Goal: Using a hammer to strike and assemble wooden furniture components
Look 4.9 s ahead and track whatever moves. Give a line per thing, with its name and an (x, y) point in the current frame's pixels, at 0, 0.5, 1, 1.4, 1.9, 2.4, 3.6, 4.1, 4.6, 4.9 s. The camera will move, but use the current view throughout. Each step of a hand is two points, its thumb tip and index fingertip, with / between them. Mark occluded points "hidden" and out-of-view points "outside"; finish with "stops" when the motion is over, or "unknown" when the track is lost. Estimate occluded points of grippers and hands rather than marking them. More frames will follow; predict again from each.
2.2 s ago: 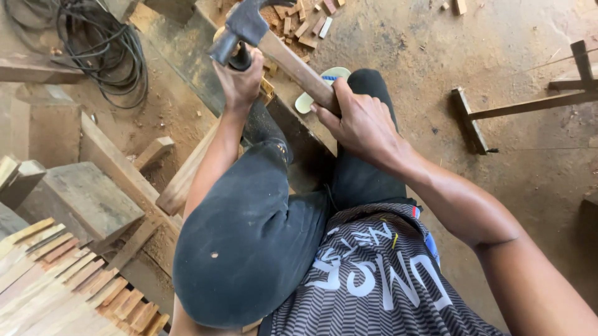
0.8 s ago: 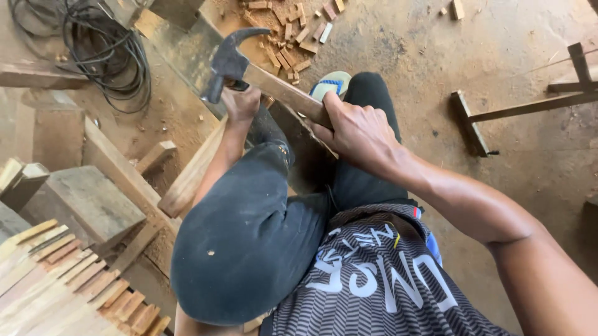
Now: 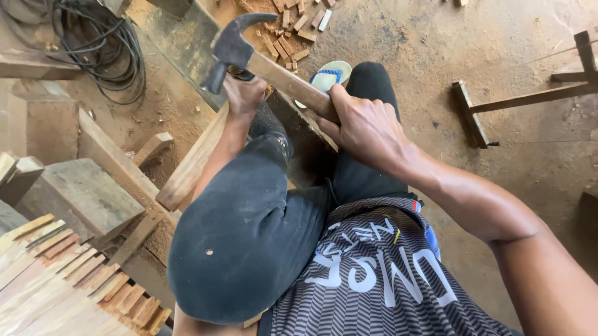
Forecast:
claw hammer with wooden handle: (273, 75) (279, 66) (258, 48) (309, 44) (311, 53) (273, 56) (360, 80) (355, 90) (311, 86) (257, 95)
chisel with black-wrapped handle: (243, 76) (244, 63) (236, 60) (291, 58) (292, 67) (252, 75) hidden hidden hidden (229, 72)
wooden slat with tenon ends: (196, 159) (196, 159) (196, 159) (206, 149) (208, 148) (196, 157) stops
left hand: (257, 76)/(260, 84) (241, 49)/(245, 58) (236, 38)/(247, 36) (206, 165)/(199, 139) (201, 168)/(208, 145) (244, 73)/(256, 55) unknown
right hand: (315, 118)/(342, 111) (322, 119)/(340, 103) (250, 90)/(262, 77) (299, 81)/(309, 81) (301, 87)/(311, 88) (270, 99)/(278, 86) (348, 114)/(356, 113) (342, 122)/(353, 119) (322, 143)/(349, 136) (297, 144)/(320, 123)

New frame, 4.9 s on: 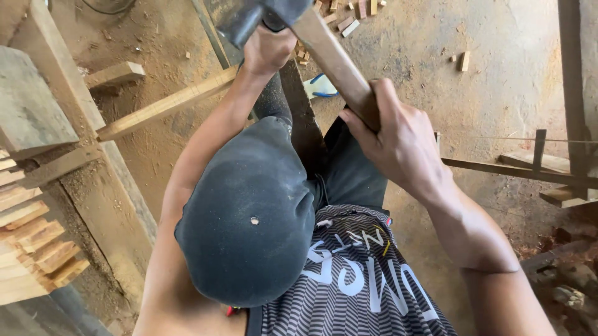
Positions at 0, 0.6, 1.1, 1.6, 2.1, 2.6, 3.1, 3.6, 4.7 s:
claw hammer with wooden handle: (325, 51) (319, 46) (332, 47) (316, 41) (320, 46) (326, 46) (324, 47) (323, 55) (317, 46)
chisel with black-wrapped handle: (274, 22) (267, 27) (266, 30) (265, 34) (264, 37) (266, 31) (273, 31) (267, 41) (263, 34)
left hand: (295, 20)/(286, 42) (283, 19)/(290, 25) (294, 24)/(294, 31) (294, 23)/(291, 27) (293, 35)/(283, 18) (295, 42)/(280, 8) (291, 12)/(288, 17) (300, 25)/(295, 25) (277, 41)/(278, 22)
right hand: (343, 117)/(373, 107) (345, 112)/(373, 100) (355, 122)/(387, 94) (355, 123)/(388, 109) (352, 117)/(384, 108) (354, 110)/(386, 104) (353, 117)/(377, 103) (350, 108)/(380, 103) (348, 121)/(375, 103)

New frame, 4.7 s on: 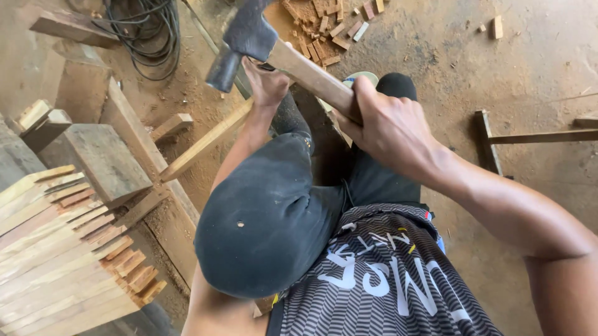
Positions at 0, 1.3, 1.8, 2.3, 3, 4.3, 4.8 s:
claw hammer with wooden handle: (295, 67) (390, 55) (433, 84) (441, 50) (413, 46) (411, 60) (445, 48)
chisel with black-wrapped handle: (265, 66) outside hidden hidden (336, 18) hidden (356, 6)
left hand: (279, 68)/(275, 53) outside unknown
right hand: (339, 124)/(363, 102) (387, 106)/(412, 113) (419, 107)/(430, 122) (423, 57)/(422, 70) (385, 63)/(388, 57) (396, 78)/(406, 81) (425, 47)/(431, 63)

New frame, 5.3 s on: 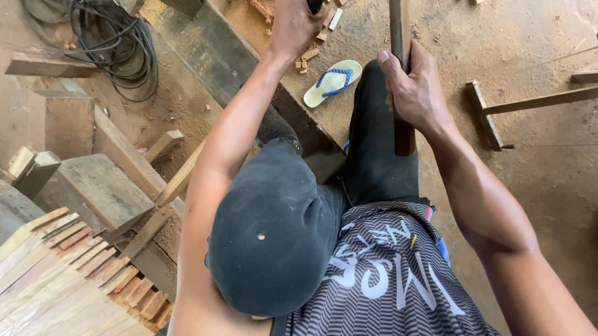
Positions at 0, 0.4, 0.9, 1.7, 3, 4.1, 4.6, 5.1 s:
claw hammer with wooden handle: (400, 42) (381, 46) (389, 48) (365, 53) (437, 128) (437, 151) (430, 137) (431, 136)
chisel with black-wrapped handle: (315, 6) (313, 6) (258, 3) (336, 36) (420, 103) (421, 89) (419, 112) (418, 120)
wooden slat with tenon ends: (181, 177) (181, 177) (181, 177) (221, 134) hidden outside hidden hidden
left hand: (316, 1)/outside (321, 2)/outside outside (200, 176)/(189, 167) outside outside outside (201, 83)/(195, 63)
right hand: (381, 51)/(392, 66) (363, 58)/(378, 73) (364, 67)/(382, 63) (355, 81)/(362, 75) (409, 129)/(420, 129) (432, 131)/(432, 117) (412, 131)/(416, 123) (412, 141)/(420, 150)

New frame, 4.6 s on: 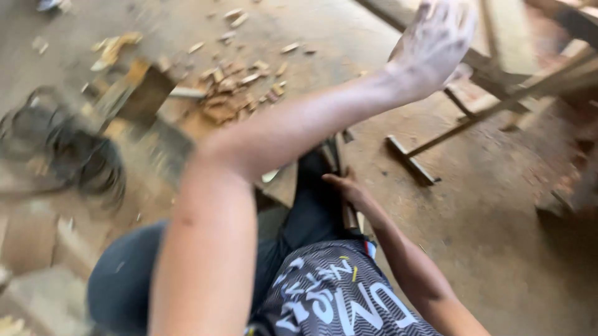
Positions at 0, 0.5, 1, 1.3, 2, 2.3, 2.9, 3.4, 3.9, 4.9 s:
claw hammer with wooden handle: (342, 177) (344, 177) (325, 165) (333, 160) (370, 199) (372, 201) (320, 165) (325, 170) (303, 147) (221, 138)
chisel with black-wrapped handle: (327, 161) (330, 167) (298, 144) (302, 135) hidden hidden (306, 161) (307, 162) (289, 146) (153, 157)
wooden slat with tenon ends: outside outside outside outside outside outside outside (174, 219) (175, 224) (162, 233)
left hand: (470, 74)/(466, 22) (140, 168)/(136, 156) outside outside outside outside outside (163, 232)/(158, 250) (157, 227)/(160, 251) (120, 141)/(147, 138)
right hand: (324, 175)/(331, 170) (332, 184)/(340, 190) (319, 181)/(327, 178) (321, 174)/(338, 171) (315, 177)/(331, 172) (316, 174)/(331, 171) (309, 182)/(326, 183) (313, 186)/(327, 184) (292, 168)/(305, 161) (220, 166)/(234, 161)

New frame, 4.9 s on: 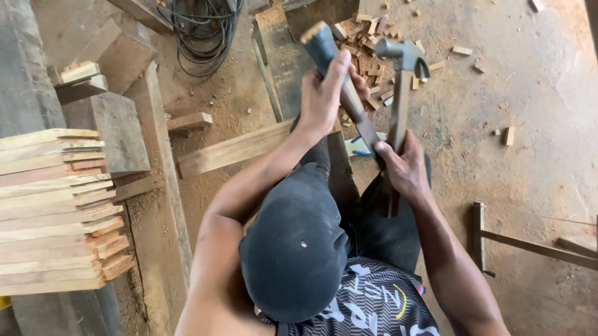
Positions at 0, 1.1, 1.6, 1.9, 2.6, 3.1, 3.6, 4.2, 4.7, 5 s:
claw hammer with wooden handle: (399, 117) (435, 180) (431, 187) (428, 183) (376, 119) (368, 117) (389, 121) (402, 122) (373, 123) (366, 123)
chisel with black-wrapped handle: (350, 98) hidden (350, 85) (345, 90) (336, 99) (327, 98) (339, 93) (348, 95) (330, 106) (328, 110)
right hand: (376, 142)/(388, 145) (417, 202)/(431, 215) (413, 204)/(419, 211) (410, 202)/(417, 210) (379, 157)/(400, 157) (372, 156)/(396, 159) (388, 160)/(409, 164) (396, 158)/(417, 167) (380, 160)/(403, 160) (374, 164)/(399, 168)

